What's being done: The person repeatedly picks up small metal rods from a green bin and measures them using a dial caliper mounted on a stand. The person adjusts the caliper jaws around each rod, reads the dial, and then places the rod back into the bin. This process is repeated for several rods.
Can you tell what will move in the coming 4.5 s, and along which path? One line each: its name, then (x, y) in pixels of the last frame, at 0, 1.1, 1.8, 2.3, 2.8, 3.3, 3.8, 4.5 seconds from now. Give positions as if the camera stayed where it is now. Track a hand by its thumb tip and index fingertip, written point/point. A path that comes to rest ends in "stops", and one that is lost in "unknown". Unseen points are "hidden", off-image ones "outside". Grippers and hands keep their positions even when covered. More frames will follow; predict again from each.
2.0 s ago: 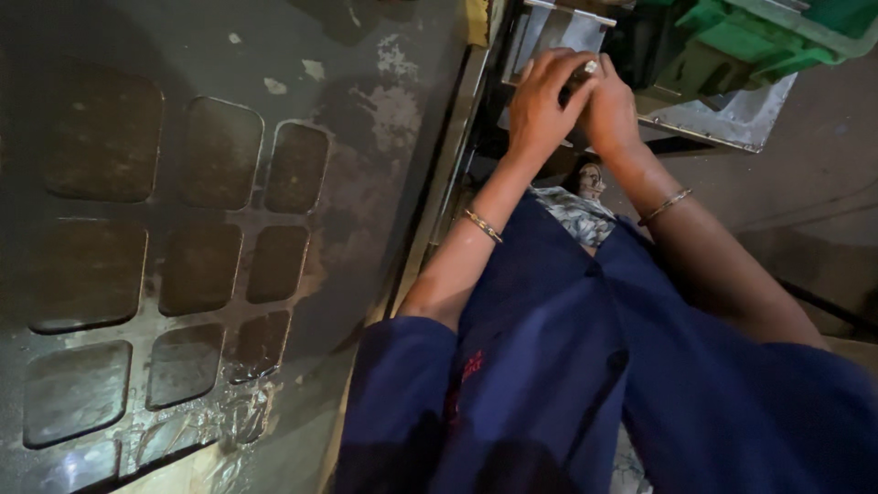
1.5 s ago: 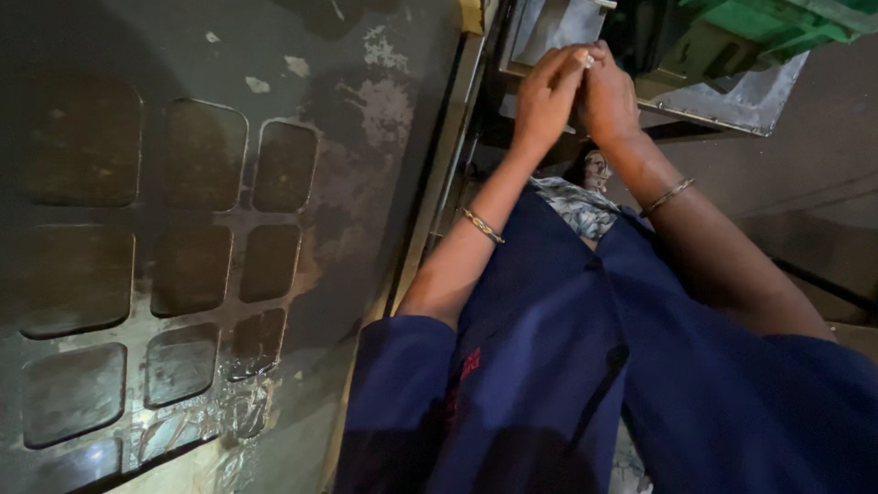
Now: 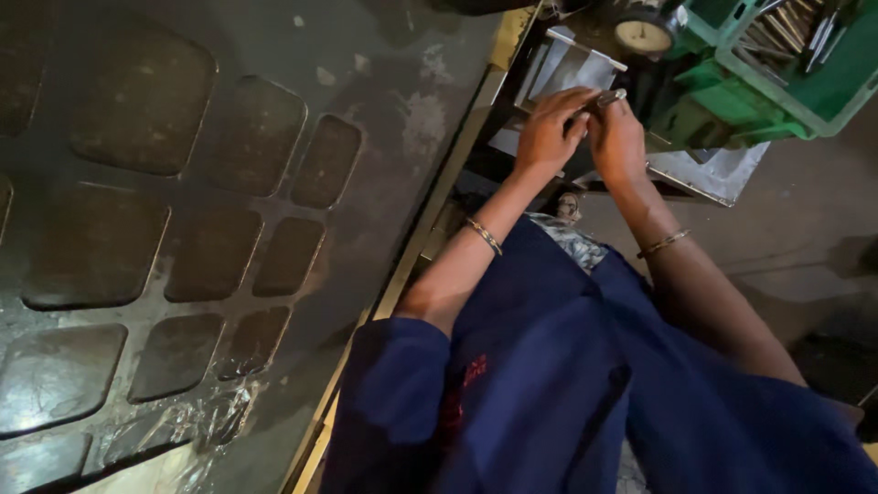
small steel rod: (604, 100) (596, 87) (593, 86) (593, 86) (594, 86) (593, 88) (607, 81) (609, 85)
left hand: (584, 115)/(592, 91) (589, 97)/(591, 80) (587, 95)/(588, 80) (582, 97)/(588, 81) (568, 109)/(582, 83) (569, 106)/(583, 80) (601, 94)/(608, 67) (605, 94)/(609, 73)
right hand: (591, 116)/(594, 101) (591, 103)/(593, 88) (587, 105)/(591, 89) (587, 104)/(591, 89) (586, 101)/(594, 86) (585, 102)/(593, 87) (602, 99)/(601, 80) (601, 105)/(602, 86)

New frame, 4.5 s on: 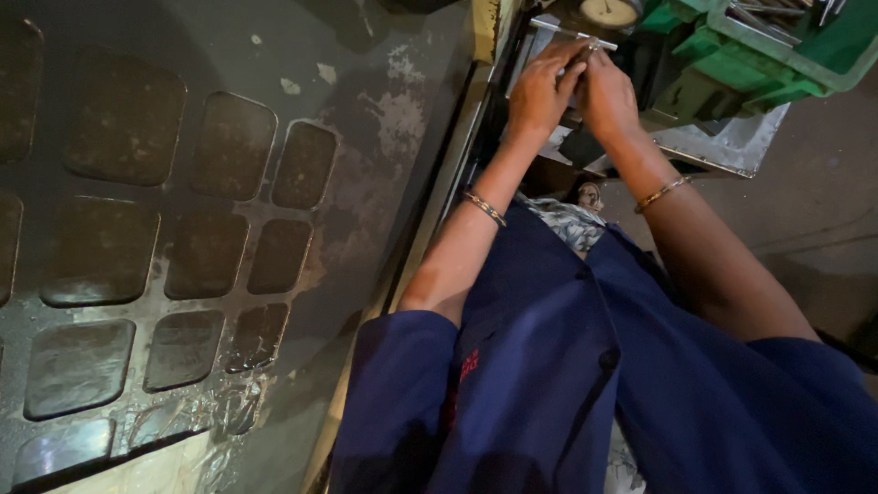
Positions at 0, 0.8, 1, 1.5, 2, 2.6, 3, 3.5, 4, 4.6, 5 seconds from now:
small steel rod: (586, 54) (563, 72) (572, 67) (576, 71) (720, 86) (628, 147) (581, 154) (566, 138) (605, 31) (591, 47) (588, 56)
left hand: (580, 63)/(582, 41) (581, 63)/(585, 51) (574, 61)/(586, 52) (570, 70)/(587, 56) (586, 114)/(593, 89) (638, 150)/(654, 122) (593, 151)/(604, 128) (576, 141)/(586, 108) (547, 67)/(542, 35) (542, 88)/(537, 63) (540, 89)/(538, 62)
right hand: (582, 76)/(581, 56) (564, 89)/(565, 68) (560, 91)/(563, 71) (567, 92)/(569, 69) (700, 109)/(700, 100) (622, 146)/(624, 120) (569, 150)/(568, 133) (568, 145)/(566, 120) (587, 54)/(590, 43) (576, 75)/(579, 61) (573, 78)/(573, 64)

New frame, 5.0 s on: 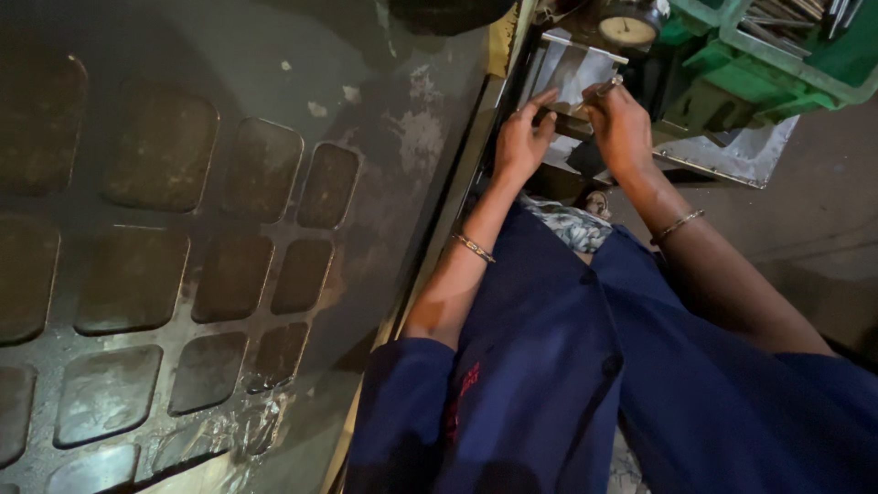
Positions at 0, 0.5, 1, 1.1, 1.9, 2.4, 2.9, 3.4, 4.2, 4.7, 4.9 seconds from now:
small steel rod: (606, 88) (602, 92) (605, 84) (615, 77) (615, 80) (615, 80) (596, 72) (577, 108) (603, 107) stops
left hand: (554, 114)/(554, 86) (560, 120)/(559, 93) (561, 121)/(560, 95) (566, 118)/(566, 91) (569, 119)/(569, 92) (570, 120)/(567, 94) (548, 127)/(546, 104) (567, 127)/(565, 107) (608, 124)/(597, 107) stops
right hand: (589, 109)/(591, 94) (596, 103)/(598, 89) (599, 97)/(602, 82) (606, 92)/(611, 78) (609, 94)/(616, 79) (609, 93)/(619, 79) (594, 96)/(597, 84) (575, 122)/(583, 112) (596, 124)/(600, 115) (597, 130)/(599, 115) (592, 128)/(593, 113)

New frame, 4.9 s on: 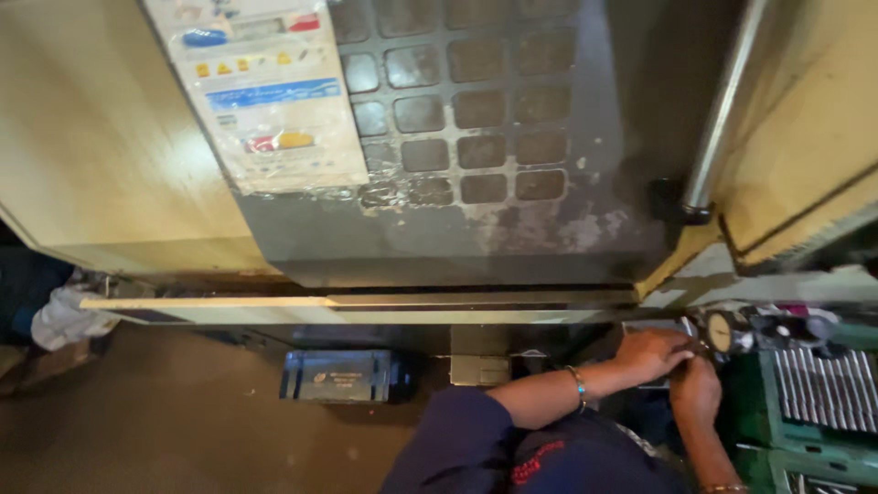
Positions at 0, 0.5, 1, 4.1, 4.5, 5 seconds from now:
small steel rod: (694, 347) (694, 346) (701, 341) hidden (717, 342) (725, 347)

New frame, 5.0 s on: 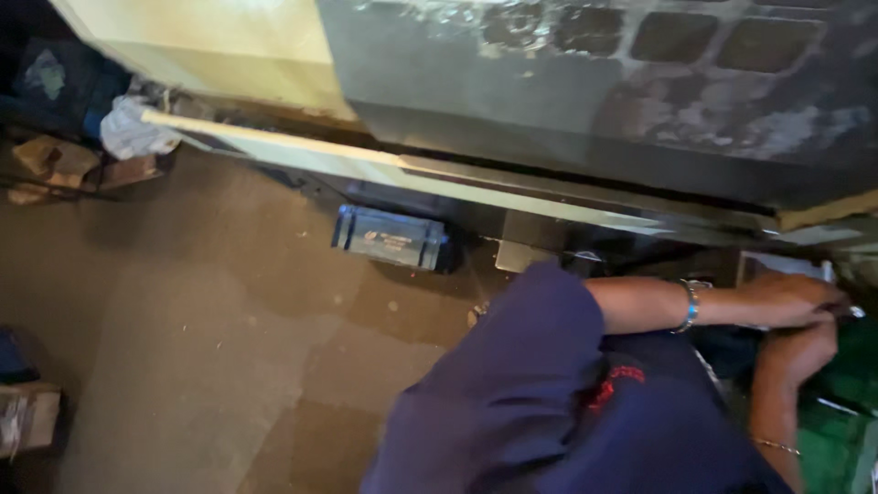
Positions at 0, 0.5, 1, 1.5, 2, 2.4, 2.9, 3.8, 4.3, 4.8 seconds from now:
small steel rod: (842, 310) (838, 299) (799, 283) (795, 261) (796, 262) (793, 245) (799, 257) (792, 242) (795, 242) (804, 244)
small steel rod: hidden hidden hidden hidden hidden (806, 301) (826, 309) (830, 301) (840, 300) (855, 299)
left hand: (838, 322)/(856, 304) (828, 308)/(839, 295) (800, 297)/(801, 282) (794, 273)/(783, 263) (798, 274)/(795, 255) (800, 257)/(804, 244) (798, 269)/(793, 258) (795, 254)/(810, 245) (797, 256)/(816, 247) (806, 257)/(825, 248)
right hand: (790, 298)/(790, 298) (804, 304)/(809, 304) (820, 299)/(826, 297) (803, 282)/(810, 281) (792, 280)/(818, 288) (797, 309)/(790, 307) (803, 311)/(826, 306) (792, 297)/(817, 294) (804, 300)/(829, 294) (818, 296)/(839, 297)

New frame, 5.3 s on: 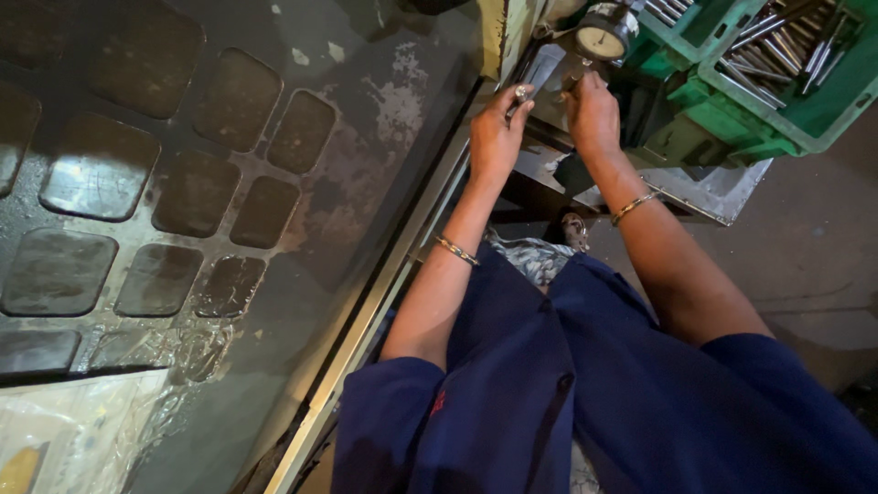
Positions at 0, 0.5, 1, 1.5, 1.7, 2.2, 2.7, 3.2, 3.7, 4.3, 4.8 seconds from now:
small steel rod: (516, 100) (518, 100) (513, 97) (507, 102) (521, 99) (571, 103) (567, 103) (566, 101) (563, 86) (562, 79) (560, 80)
small steel rod: (580, 71) (583, 71) (571, 83) (622, 69) hidden hidden hidden hidden hidden hidden hidden
left hand: (530, 103)/(526, 85) (533, 104)/(530, 86) (528, 100)/(523, 83) (523, 108)/(518, 92) (535, 103)/(527, 89) (578, 110)/(573, 90) (564, 112)/(562, 93) (565, 110)/(561, 92) (561, 96)/(557, 78) (558, 88)/(554, 70) (556, 86)/(549, 77)
right hand: (566, 95)/(575, 83) (570, 96)/(575, 83) (572, 98)/(578, 82) (602, 84)/(600, 75) (586, 96)/(586, 91) (572, 121)/(573, 110) (563, 123)/(563, 109) (565, 122)/(563, 109) (561, 109)/(560, 95) (560, 100)/(560, 92) (562, 99)/(560, 93)

